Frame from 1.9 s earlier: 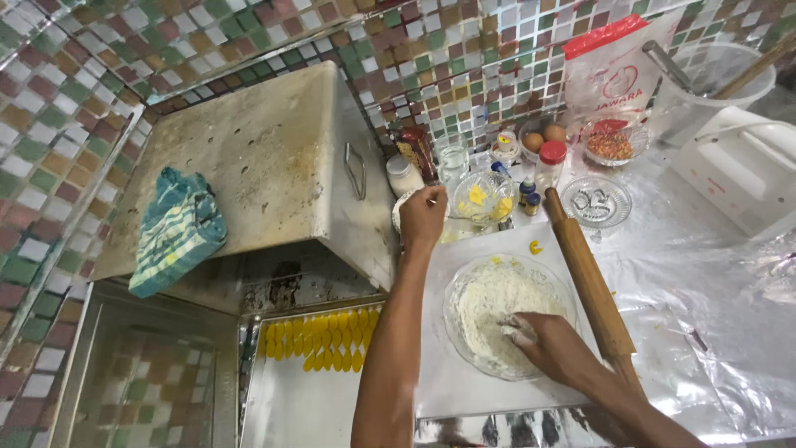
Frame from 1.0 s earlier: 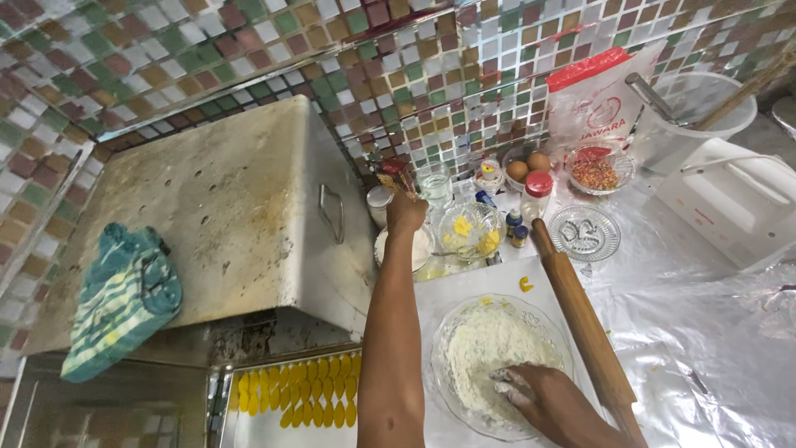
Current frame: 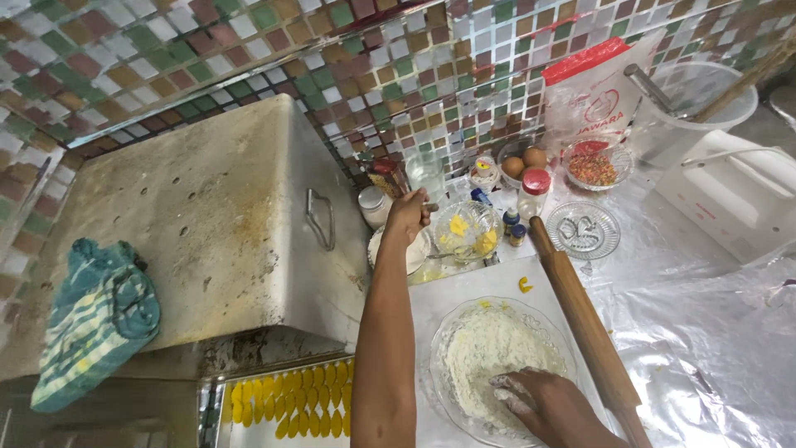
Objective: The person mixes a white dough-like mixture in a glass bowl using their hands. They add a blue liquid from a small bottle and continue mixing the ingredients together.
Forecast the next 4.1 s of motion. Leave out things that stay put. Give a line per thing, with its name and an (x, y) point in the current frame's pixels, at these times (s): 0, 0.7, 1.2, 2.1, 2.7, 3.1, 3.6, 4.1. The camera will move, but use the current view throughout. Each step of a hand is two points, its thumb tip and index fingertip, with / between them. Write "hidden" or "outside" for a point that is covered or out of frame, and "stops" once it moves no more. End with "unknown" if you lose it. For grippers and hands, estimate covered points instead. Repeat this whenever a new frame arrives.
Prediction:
clear glass mug: (425, 175) (461, 256) (475, 366) (470, 361) (447, 353) (410, 338) (404, 334) (406, 327)
white floury dough mixture: (496, 363) (492, 380) (508, 412) (508, 412) (501, 401) (499, 389) (497, 373) (498, 380)
left hand: (424, 190)/(428, 197) (440, 281)/(448, 282) (451, 387)/(442, 409) (459, 391)/(451, 391) (420, 375)/(425, 386) (389, 365)/(398, 381) (390, 361)/(396, 374) (394, 352)/(400, 364)
right hand: (504, 400)/(496, 381) (516, 353)/(505, 332) (512, 341)/(501, 339) (515, 346)/(498, 338) (509, 368)/(510, 353) (521, 380)/(519, 348) (520, 373)/(507, 359) (512, 394)/(496, 360)

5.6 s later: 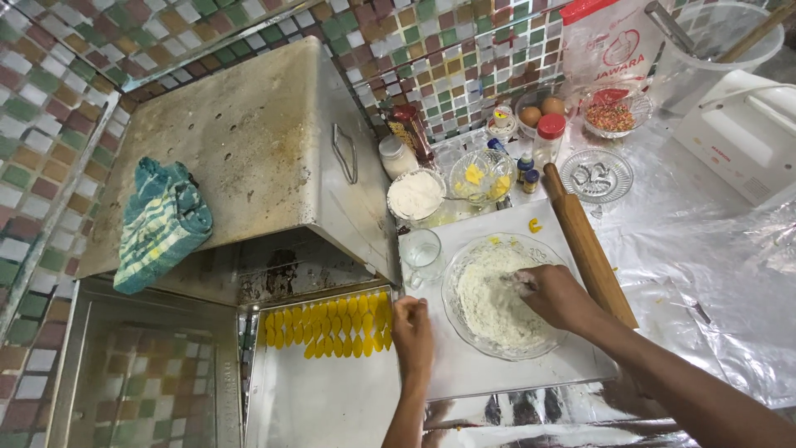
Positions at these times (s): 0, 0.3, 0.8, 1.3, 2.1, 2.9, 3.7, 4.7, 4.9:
white floury dough mixture: (502, 296) (504, 295) (512, 298) (514, 295) stops
left hand: (421, 302)/(422, 305) (443, 300)/(445, 287) (454, 289)/(454, 276) stops
right hand: (530, 294)/(541, 292) (520, 320)/(495, 295) (517, 302)/(512, 277) (522, 300)/(516, 280) (534, 318)/(522, 305) (528, 314)/(514, 281) (540, 297)/(536, 291) (523, 319)/(510, 312) (536, 300)/(524, 291)

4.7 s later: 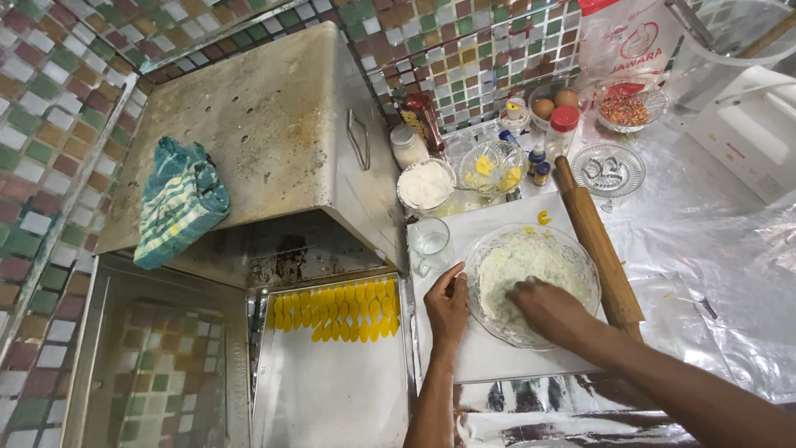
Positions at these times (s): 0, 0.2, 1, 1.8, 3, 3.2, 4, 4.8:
right hand: (527, 311)/(515, 304) (541, 293)/(530, 284) (537, 300)/(526, 289) (529, 306)/(523, 281) (540, 312)/(529, 304) (529, 309)/(515, 282) (527, 313)/(511, 307) (533, 297)/(529, 276)

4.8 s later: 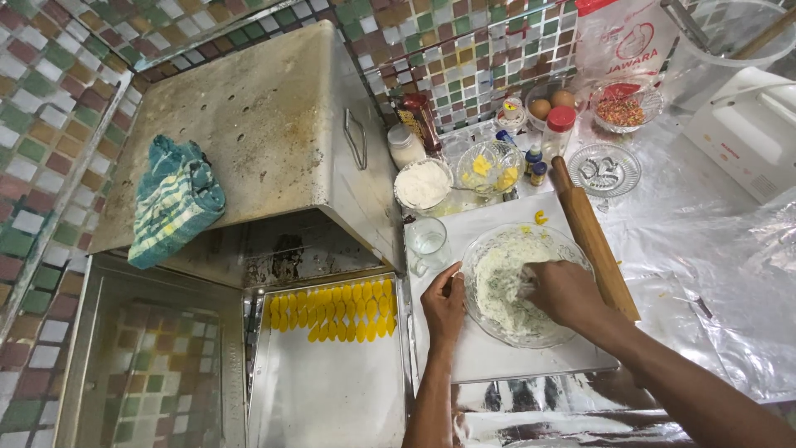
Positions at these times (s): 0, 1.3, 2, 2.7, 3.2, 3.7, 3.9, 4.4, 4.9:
right hand: (530, 296)/(526, 276) (543, 280)/(534, 268) (531, 296)/(522, 284) (504, 324)/(489, 298) (542, 328)/(526, 302) (522, 313)/(517, 298) (518, 278)/(515, 266) (507, 273)/(523, 282) (511, 304)/(523, 258)

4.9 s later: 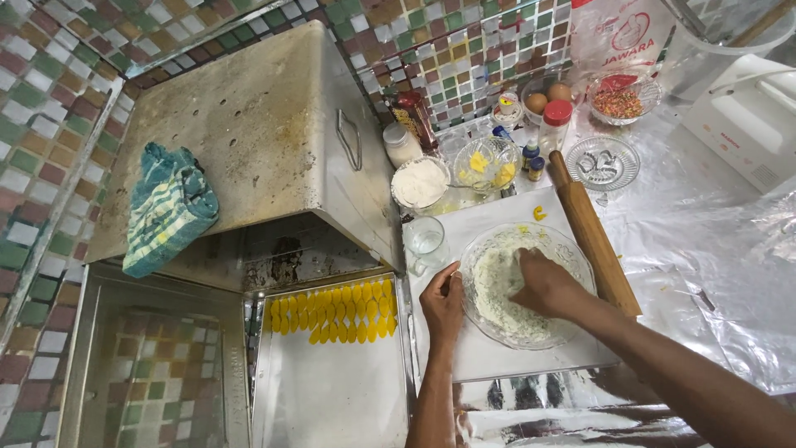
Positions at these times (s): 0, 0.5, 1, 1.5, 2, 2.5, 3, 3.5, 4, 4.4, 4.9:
right hand: (510, 301)/(521, 254) (519, 291)/(511, 264) (509, 279)/(505, 269) (515, 324)/(503, 311) (525, 317)/(514, 287) (524, 327)/(504, 291) (509, 271)/(510, 275) (505, 278)/(514, 270) (527, 260)/(524, 258) (514, 323)/(496, 301) (544, 307)/(527, 303)

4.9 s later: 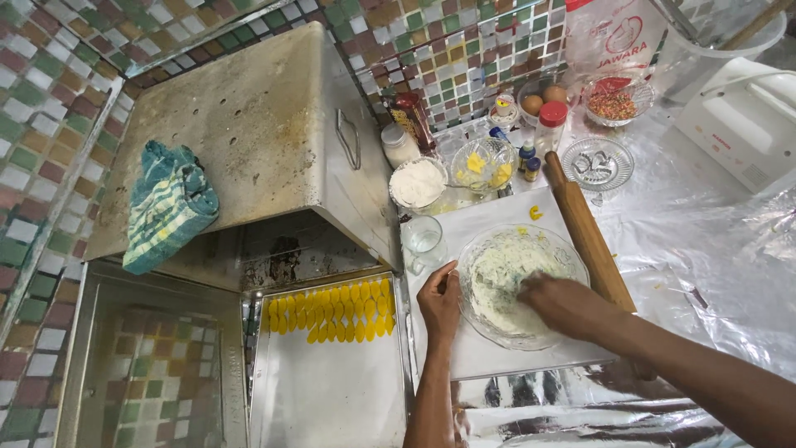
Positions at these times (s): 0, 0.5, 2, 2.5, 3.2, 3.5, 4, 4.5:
right hand: (541, 306)/(524, 303) (542, 309)/(540, 305) (502, 288)/(485, 274) (508, 279)/(502, 254) (501, 276)/(512, 276) (517, 278)/(520, 281) (515, 274)/(503, 263) (518, 271)/(518, 244)

